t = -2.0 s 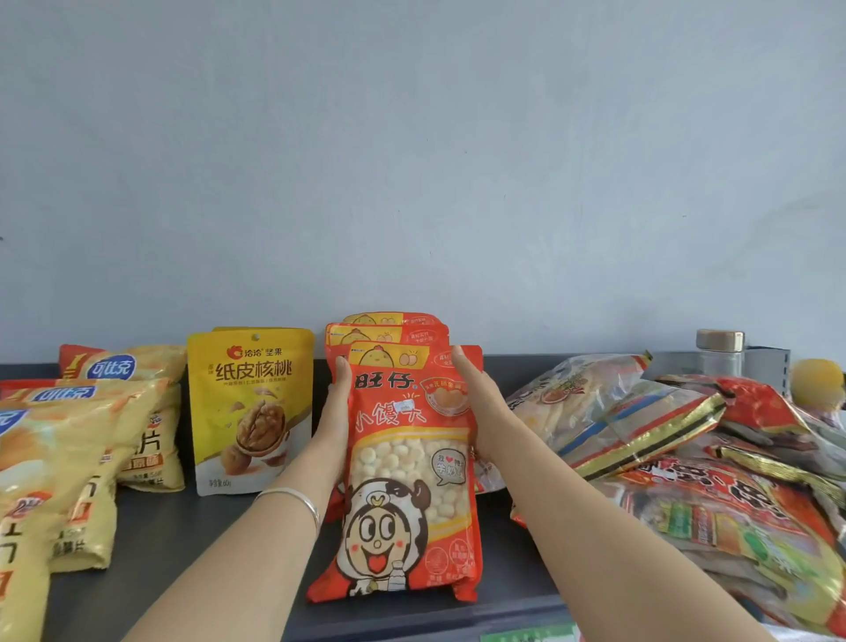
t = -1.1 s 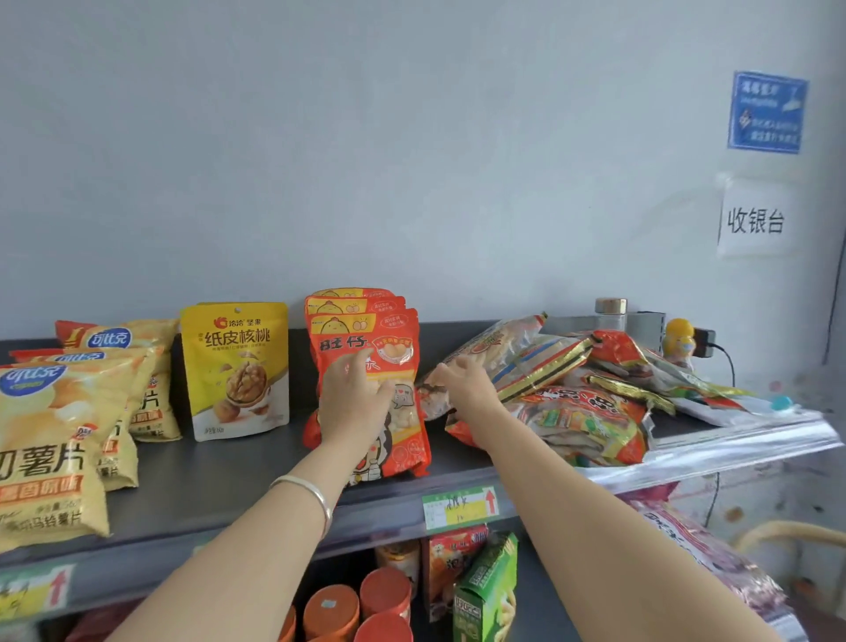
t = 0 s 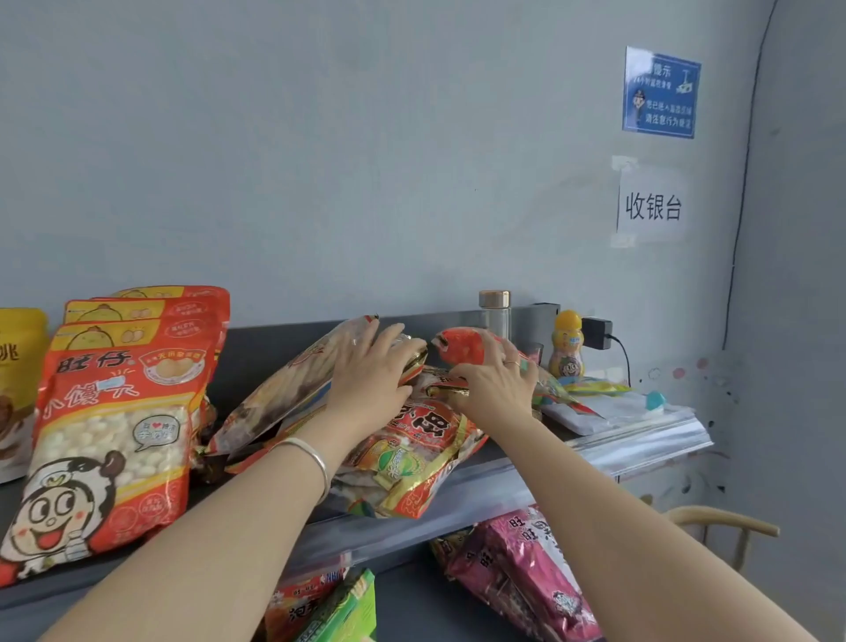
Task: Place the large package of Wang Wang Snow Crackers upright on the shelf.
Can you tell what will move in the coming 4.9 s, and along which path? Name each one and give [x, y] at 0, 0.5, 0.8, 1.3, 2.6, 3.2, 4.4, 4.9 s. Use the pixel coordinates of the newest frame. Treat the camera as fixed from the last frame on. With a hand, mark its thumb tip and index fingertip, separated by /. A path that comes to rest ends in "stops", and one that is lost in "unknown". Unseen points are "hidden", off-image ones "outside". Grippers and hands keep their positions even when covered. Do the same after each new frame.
large red Wang Wang snow cracker bag: [496, 355] [496, 355] [502, 358] [496, 358] [286, 274] outside hidden hidden
left hand: [409, 378]/[420, 330] [378, 362]/[411, 324] [422, 366]/[421, 334] [427, 366]/[431, 333] [171, 278]/[157, 268] unknown
right hand: [445, 396]/[446, 374] [439, 385]/[445, 367] [457, 373]/[455, 368] [492, 355]/[479, 347] [384, 226]/[352, 241] outside unknown

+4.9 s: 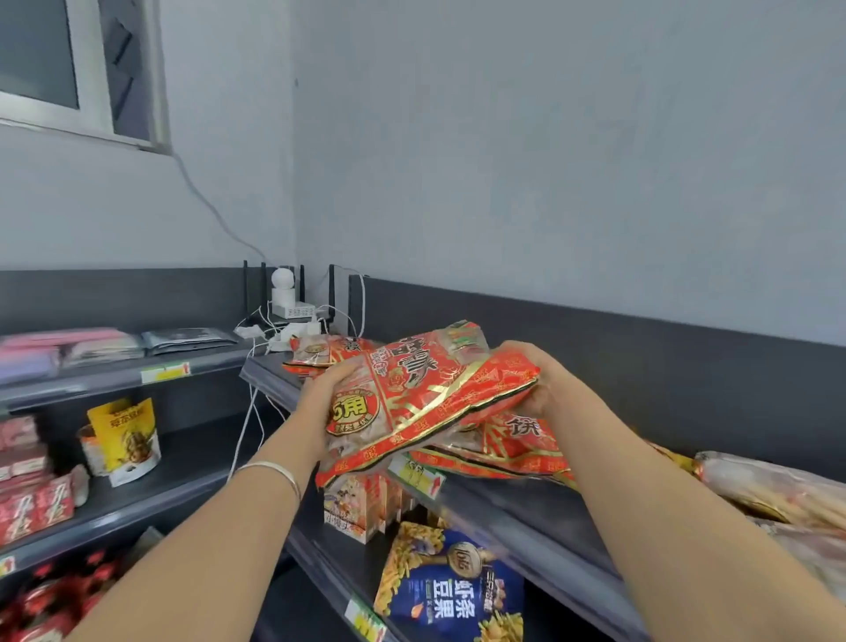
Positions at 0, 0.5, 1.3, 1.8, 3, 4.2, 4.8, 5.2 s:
large red Wang Wang snow cracker bag: [420, 394] [422, 329] [410, 276] [427, 280] [476, 271] [465, 265] [475, 243] [430, 265]
large red Wang Wang snow cracker bag: hidden hidden [457, 385] [470, 396] [440, 360] [442, 377] [437, 379] [419, 374]
left hand: [372, 362]/[375, 380] [388, 293]/[361, 281] [433, 343]/[422, 340] [446, 349]/[434, 355] [393, 320]/[389, 310] [470, 323]/[453, 317] [455, 339]/[466, 341] [432, 331]/[441, 335]
right hand: [481, 363]/[485, 366] [452, 313]/[462, 325] [479, 289]/[489, 284] [501, 292]/[512, 287] [574, 296]/[589, 301] [565, 276]/[575, 277] [577, 259]/[587, 258] [520, 277]/[530, 276]

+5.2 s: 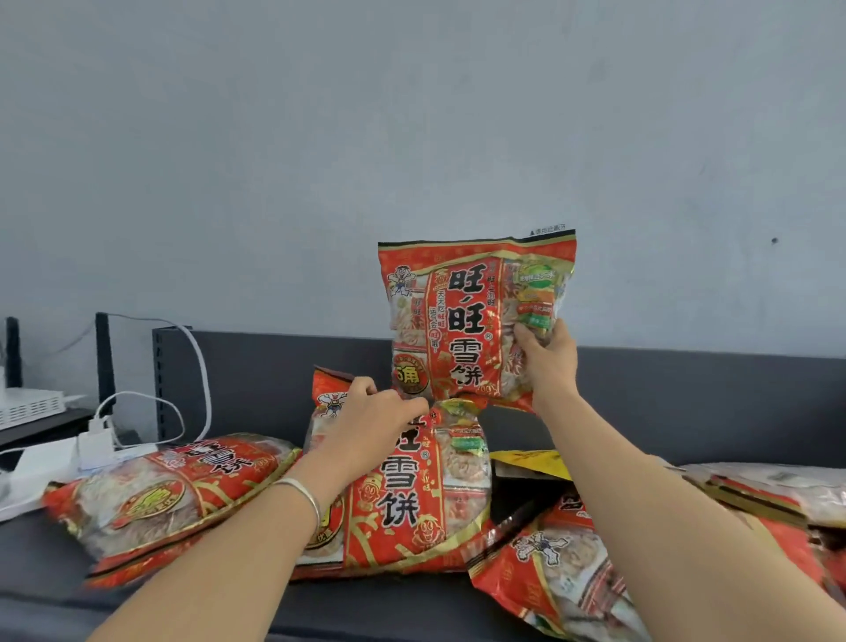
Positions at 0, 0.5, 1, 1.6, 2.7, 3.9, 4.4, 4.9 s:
large red Wang Wang snow cracker bag: [473, 319] [408, 377] [401, 376] [396, 340] stops
large red Wang Wang snow cracker bag: [397, 484] [367, 482] [370, 474] [371, 464] [401, 432] [406, 426] stops
large red Wang Wang snow cracker bag: [172, 496] [172, 496] [172, 496] [172, 496] [172, 496] [172, 496] [195, 501] [190, 505]
left hand: [406, 412]/[423, 416] [357, 430]/[368, 413] [358, 429]/[366, 413] [358, 358]/[367, 377] [422, 442]/[414, 383] [249, 469]/[249, 426] [186, 445]/[178, 425] [172, 446]/[168, 439]
right hand: [520, 320]/[528, 316] [447, 378]/[452, 374] [461, 378]/[469, 377] [429, 357]/[425, 367] [473, 350]/[467, 357] [268, 450]/[267, 433] [219, 447]/[242, 432] [234, 428]/[263, 435]

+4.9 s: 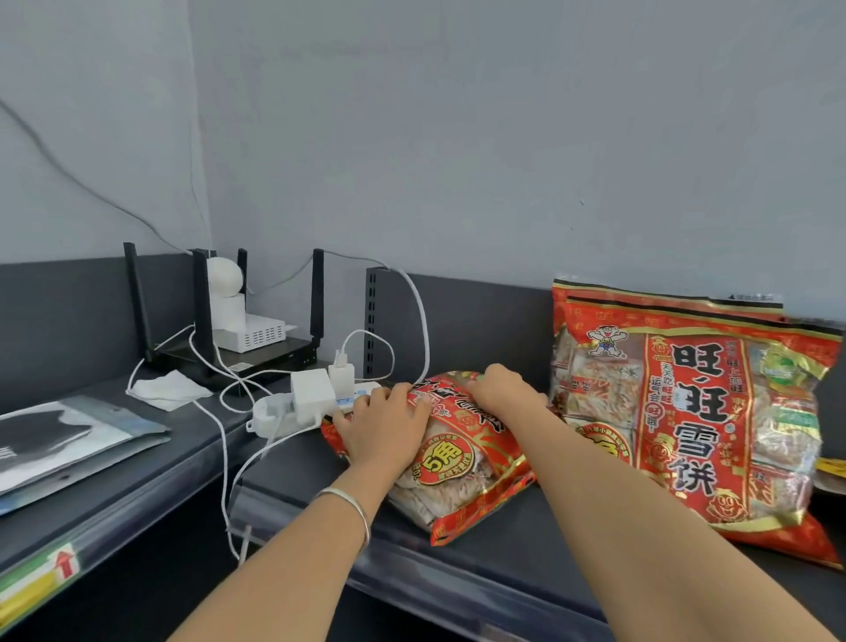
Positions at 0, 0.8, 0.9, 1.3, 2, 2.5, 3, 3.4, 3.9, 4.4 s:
large red Wang Wang snow cracker bag: [436, 450] [443, 365] [480, 372] [665, 426] [674, 447] [679, 451] [645, 439] stops
yellow paper-shell walnut pouch: [833, 470] [833, 470] [833, 470] [833, 470] [833, 470] [833, 470] [833, 470] [819, 462] outside outside
left hand: [423, 391]/[407, 382] [407, 336]/[350, 334] [429, 338]/[379, 335] [602, 384]/[546, 345] [817, 559]/[839, 459] outside/[837, 467] outside outside outside outside
right hand: [464, 379]/[484, 389] [537, 276]/[526, 305] [592, 259]/[572, 309] [827, 328]/[733, 383] [831, 373]/[799, 387] outside/[843, 412] outside outside outside outside

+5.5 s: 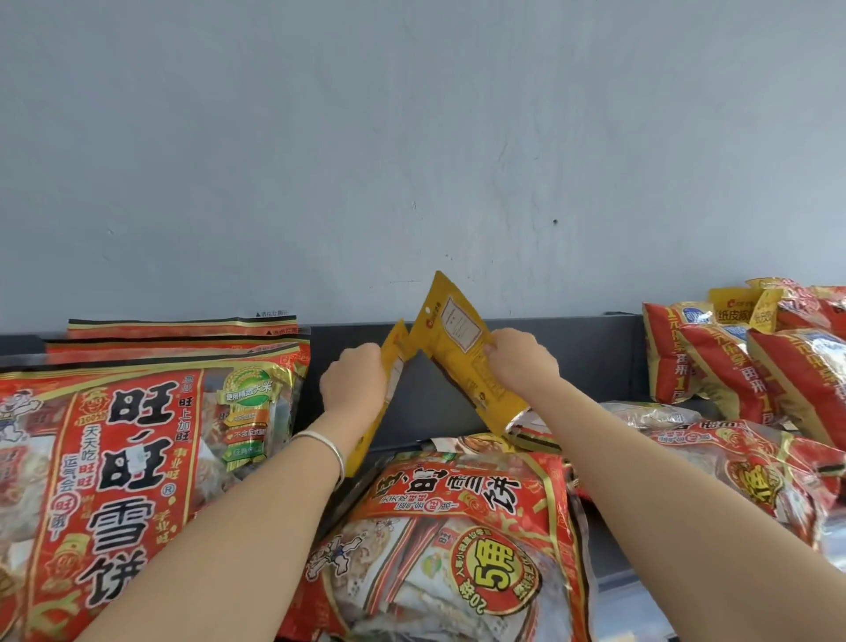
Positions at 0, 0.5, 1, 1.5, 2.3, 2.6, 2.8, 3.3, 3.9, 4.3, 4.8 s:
yellow paper-shell walnut pouch: [465, 351] [470, 369] [491, 358] [653, 317] outside outside outside outside outside outside outside
yellow herbal walnut pouch: [383, 390] [447, 389] [460, 404] [579, 382] outside outside outside [836, 343] [815, 341] [802, 340] [786, 339]
left hand: [373, 352]/[373, 368] [443, 355]/[454, 366] [441, 388]/[448, 360] [577, 354]/[550, 354] outside outside outside [810, 344]/[795, 327] [819, 350]/[782, 347] outside/[805, 339] outside
right hand: [494, 346]/[487, 361] [471, 340]/[461, 377] [488, 395]/[480, 392] [655, 342]/[649, 341] outside outside outside outside outside outside outside

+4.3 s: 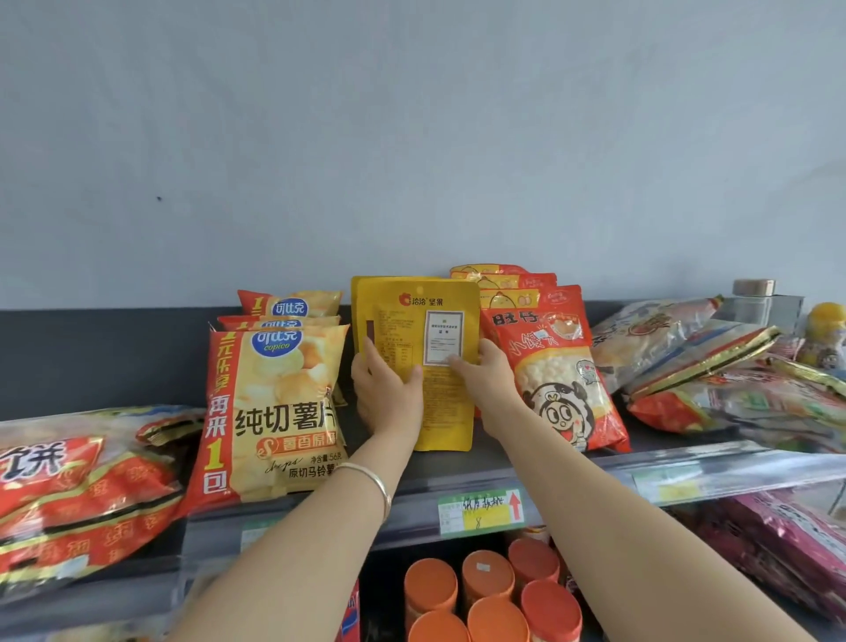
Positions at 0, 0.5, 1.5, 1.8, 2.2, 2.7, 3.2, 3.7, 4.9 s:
yellow paper-shell walnut pouch: [426, 364] [445, 365] [418, 358] [413, 357] [412, 357] [413, 357] [413, 357] hidden hidden
left hand: [412, 362]/[358, 336] [480, 350]/[451, 314] [420, 393]/[370, 365] [412, 391]/[354, 360] [404, 389]/[344, 363] [252, 381]/[259, 352] outside outside outside
right hand: [450, 353]/[455, 346] [480, 315]/[453, 352] [459, 383]/[467, 360] [448, 382]/[461, 359] [450, 375]/[458, 357] [296, 377]/[288, 359] outside outside outside/[4, 437]

